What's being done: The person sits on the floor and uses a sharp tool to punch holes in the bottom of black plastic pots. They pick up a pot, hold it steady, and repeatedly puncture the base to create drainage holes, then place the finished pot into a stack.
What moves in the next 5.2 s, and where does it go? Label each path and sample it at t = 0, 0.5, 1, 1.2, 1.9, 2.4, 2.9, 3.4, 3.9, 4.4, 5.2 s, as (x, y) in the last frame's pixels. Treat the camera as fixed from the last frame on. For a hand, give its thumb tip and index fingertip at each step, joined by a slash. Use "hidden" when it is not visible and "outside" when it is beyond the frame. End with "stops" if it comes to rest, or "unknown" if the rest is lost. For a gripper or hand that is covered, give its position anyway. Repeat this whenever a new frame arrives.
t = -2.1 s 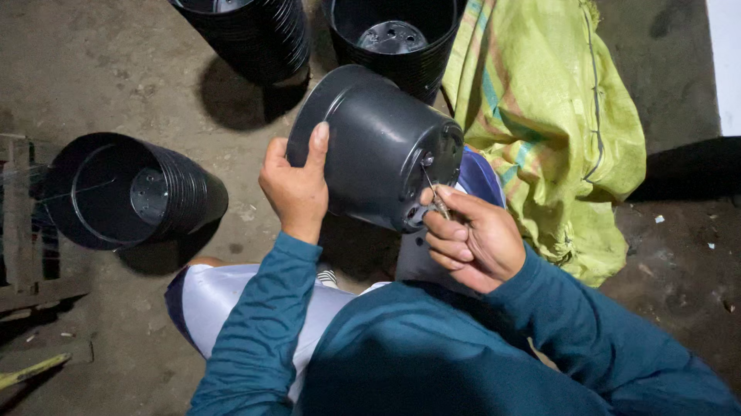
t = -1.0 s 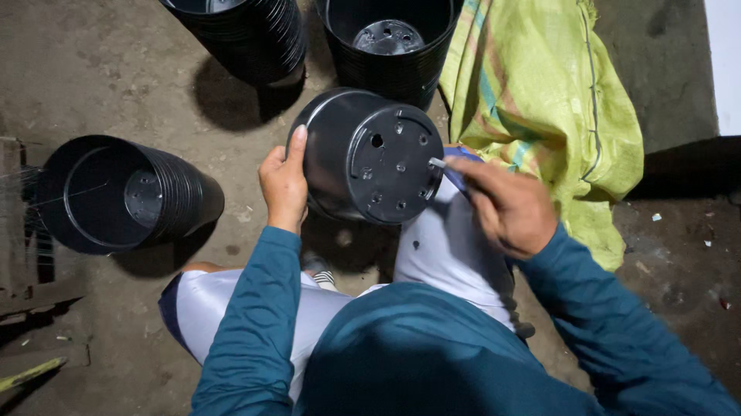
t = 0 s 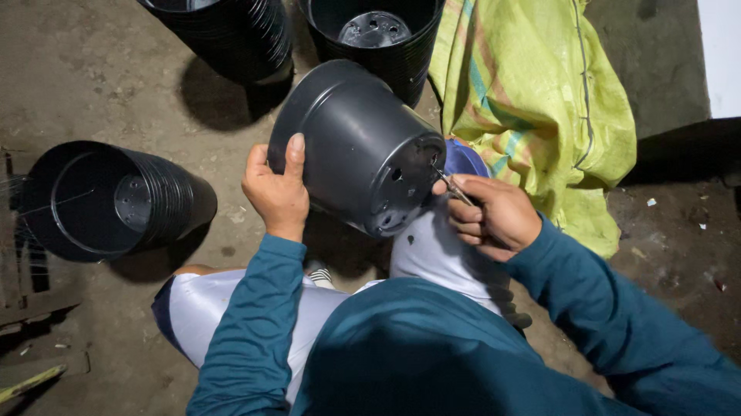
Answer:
small knife: (455, 188) (451, 170) (447, 170) (470, 150) (396, 172) (407, 169) (418, 212) (429, 199) (426, 195) (414, 196) (434, 184)
left hand: (300, 139)/(289, 156) (302, 140)/(289, 156) (299, 130)/(288, 163) (295, 128)/(285, 165) (306, 112)/(288, 158) (309, 110)/(284, 151) (313, 114)/(296, 140) (310, 115)/(292, 139) (312, 117)/(296, 144) (313, 112)/(294, 138) (305, 111)/(292, 157)
right hand: (464, 182)/(443, 195) (458, 180)/(453, 177) (483, 182)/(460, 157) (472, 171)/(475, 154) (433, 189)/(406, 163) (467, 184)/(419, 159) (433, 206)/(408, 223) (449, 204)/(426, 215) (443, 193)/(421, 210) (433, 218)/(428, 199) (463, 205)/(444, 179)

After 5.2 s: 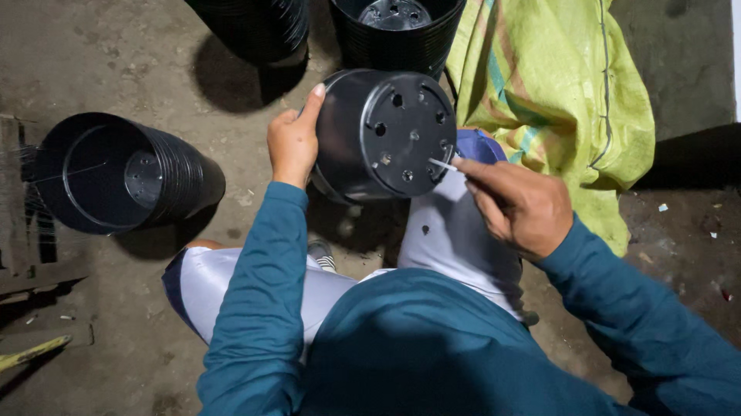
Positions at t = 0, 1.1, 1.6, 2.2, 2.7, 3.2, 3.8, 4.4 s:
black plastic pot: (377, 135) (379, 120) (385, 115) (386, 115) (385, 118) (384, 119) (399, 64) outside
small knife: (449, 168) (442, 179) (448, 197) (465, 186) (481, 175) (473, 206) (496, 204) (501, 196)
left hand: (318, 90)/(303, 137) (324, 70)/(300, 116) (332, 72)/(306, 106) (330, 74)/(304, 116) (323, 78)/(300, 120) (316, 83)/(301, 128) unknown
right hand: (477, 189)/(460, 162) (459, 192)/(457, 182) (462, 194)/(441, 210) (476, 220)/(444, 186) (467, 189)/(471, 185) (453, 212)/(462, 217) (473, 209)/(477, 213) (479, 201)/(482, 207)

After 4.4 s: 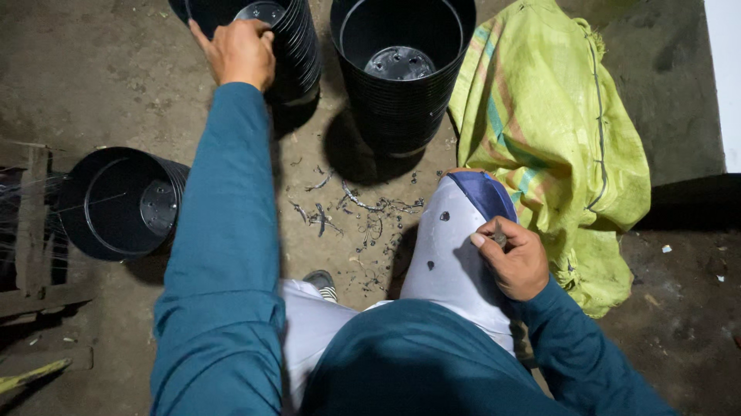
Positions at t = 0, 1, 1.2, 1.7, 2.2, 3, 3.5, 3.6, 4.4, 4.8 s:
black plastic pot: (237, 16) outside (259, 62) (373, 185) (375, 184) (377, 184) (377, 182) (381, 182) stops
small knife: (497, 236) (505, 231) (499, 225) (460, 194) (436, 173) (439, 174) (456, 193) (460, 204) (469, 206) (453, 202)
left hand: (270, 32)/(262, 26) outside (124, 22)/(134, 69) (308, 145)/(307, 176) (319, 146)/(312, 173) (330, 145)/(314, 171) (331, 143)/(312, 161) (332, 146)/(313, 161) (331, 151)/(314, 167) (336, 146)/(316, 164)
right hand: (475, 240)/(478, 245) (484, 235)/(484, 236) (489, 234)/(481, 222) (476, 211)/(471, 192) (466, 197)/(444, 169) (482, 189)/(449, 164) (469, 198)/(466, 198) (465, 203)/(453, 212) (479, 199)/(452, 210) (470, 228)/(467, 206)

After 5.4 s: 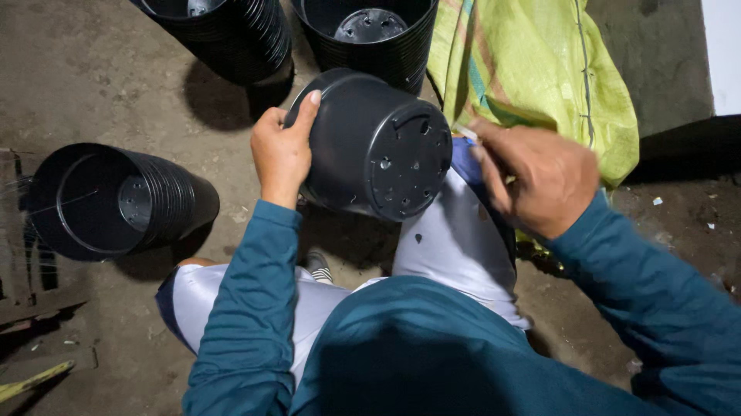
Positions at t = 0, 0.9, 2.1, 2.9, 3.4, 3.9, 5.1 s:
small knife: (468, 133) (428, 189) (411, 190) (411, 191) (423, 232) (437, 184) (447, 220)
left hand: (314, 96)/(297, 135) (321, 96)/(295, 123) (297, 118)/(291, 161) (306, 111)/(291, 150) (304, 112)/(295, 145) (297, 115)/(290, 160) (297, 111)/(293, 142)
right hand: (473, 152)/(471, 129) (448, 193)/(442, 197) (451, 208)/(422, 182) (450, 212)/(427, 183) (438, 228)/(420, 242) (470, 212)/(450, 183) (457, 214)/(436, 225)

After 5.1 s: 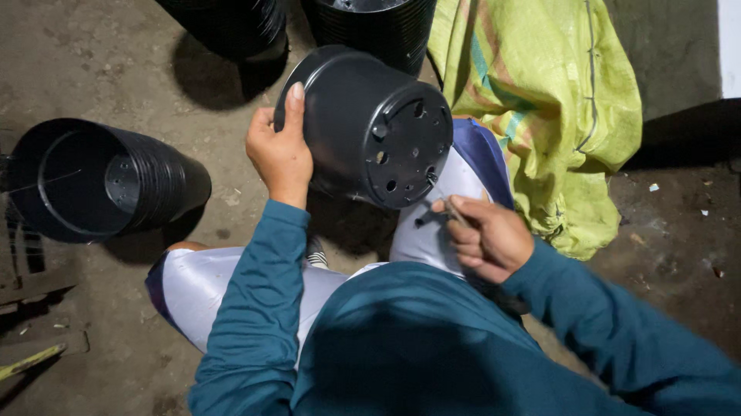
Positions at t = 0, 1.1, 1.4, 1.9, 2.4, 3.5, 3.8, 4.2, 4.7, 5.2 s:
black plastic pot: (365, 127) (362, 130) (366, 126) (365, 124) (362, 123) (359, 130) (360, 129) (363, 130) (336, 136) outside
small knife: (449, 207) (440, 121) (451, 120) (455, 163) (478, 150) (475, 148) (437, 161) (433, 162) (417, 249) (480, 191)
left hand: (297, 91)/(293, 124) (299, 96)/(287, 135) (305, 94)/(292, 124) (303, 102)/(290, 127) (296, 118)/(287, 139) (285, 114)/(290, 144) (285, 116)/(290, 148) (290, 120)/(292, 149) (256, 127)/(260, 141) outside
right hand: (460, 201)/(439, 212) (479, 140)/(451, 114) (484, 132)/(467, 107) (464, 155)/(441, 171) (458, 156)/(462, 159) (456, 159)/(455, 165) (433, 172)/(438, 164) (409, 183)/(426, 163) (413, 256)/(426, 246) (462, 187)/(467, 189)

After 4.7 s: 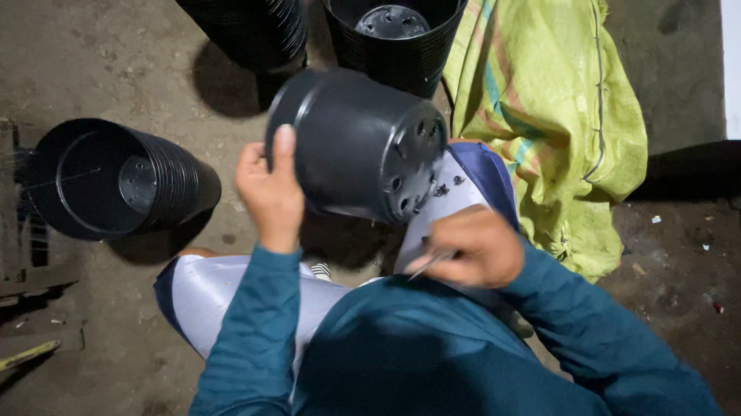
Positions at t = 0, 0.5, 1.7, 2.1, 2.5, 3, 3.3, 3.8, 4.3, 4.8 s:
black plastic pot: (358, 144) outside outside stops
black plastic pot: hidden outside outside (305, 96) (379, 157) (381, 155) (383, 151) stops
small knife: (431, 261) (494, 207) (493, 198) (486, 181) (458, 148) (437, 136) (456, 145) (458, 195) (461, 180) hidden
left hand: (281, 131)/(283, 144) outside outside (231, 44)/(204, 86) (326, 107)/(312, 139) (337, 101)/(316, 132) (345, 96)/(317, 124) (341, 103)/(316, 125) (346, 105)/(317, 128) (342, 97)/(318, 127)
right hand: (427, 267)/(440, 259) (477, 203)/(481, 205) (478, 195)/(479, 196) (490, 184)/(482, 171) (478, 170)/(470, 141) (481, 143)/(444, 126) (484, 168)/(471, 139) (474, 190)/(446, 200) (472, 192)/(467, 188) (517, 173)/(512, 143)

